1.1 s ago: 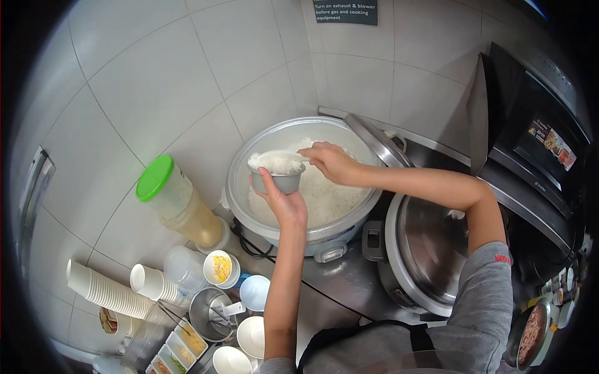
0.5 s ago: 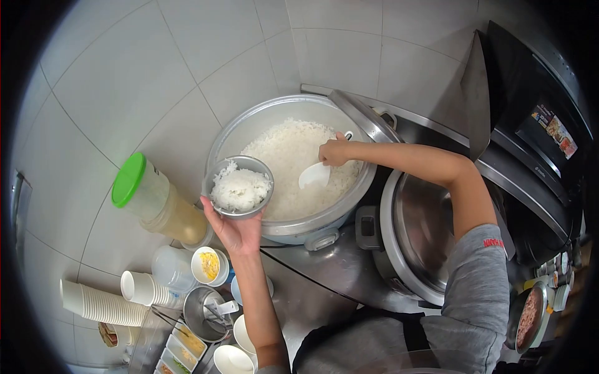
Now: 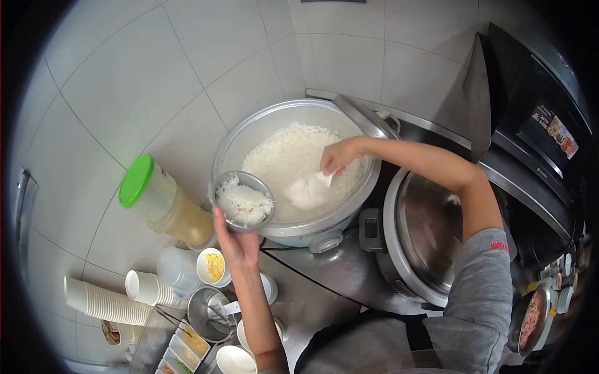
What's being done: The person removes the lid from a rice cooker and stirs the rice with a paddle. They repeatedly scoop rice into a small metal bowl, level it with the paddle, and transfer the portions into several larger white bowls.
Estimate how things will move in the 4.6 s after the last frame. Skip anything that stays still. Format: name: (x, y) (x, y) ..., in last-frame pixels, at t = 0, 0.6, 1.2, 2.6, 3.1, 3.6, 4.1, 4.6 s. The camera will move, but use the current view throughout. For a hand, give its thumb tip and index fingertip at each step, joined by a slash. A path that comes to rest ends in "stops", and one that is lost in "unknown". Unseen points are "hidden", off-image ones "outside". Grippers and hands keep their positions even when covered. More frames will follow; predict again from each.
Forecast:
small metal bowl: (243, 201) (262, 175) (233, 187) (255, 181) (244, 235) (305, 305) (309, 303) (309, 303)
white plastic rice paddle: (324, 179) (282, 143) (295, 175) (267, 140) (255, 168) (284, 191) (313, 192) (320, 208)
left hand: (211, 209)/(225, 190) (228, 173)/(249, 159) (190, 206)/(217, 171) (217, 189)/(239, 164) (206, 254)/(229, 219) (283, 314)/(294, 299) (284, 351)/(274, 344) (298, 360)/(277, 346)
right hand: (326, 176)/(331, 177) (313, 149)/(288, 140) (301, 173)/(299, 173) (297, 149)/(274, 140) (294, 176)/(274, 170) (295, 187)/(295, 190) (320, 187)/(327, 189) (318, 206)/(325, 213)

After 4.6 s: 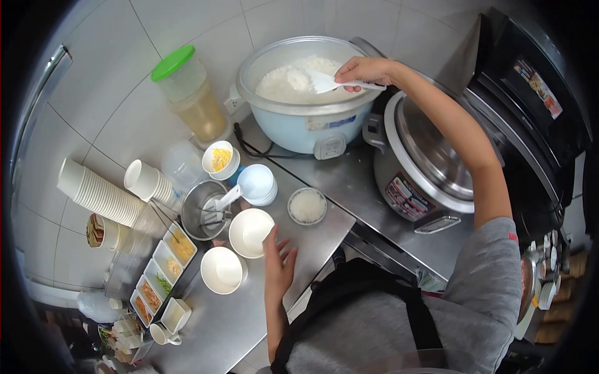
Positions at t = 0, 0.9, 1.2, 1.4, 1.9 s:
white plastic rice paddle: (337, 83) (320, 204) (321, 202) (322, 195) (312, 205)
left hand: (293, 250)/(274, 227) (299, 222)/(288, 211) stops
right hand: (336, 80)/(340, 89) (338, 216)/(325, 203) (341, 215)/(327, 201) (339, 205)/(327, 189) (318, 207)/(311, 201)

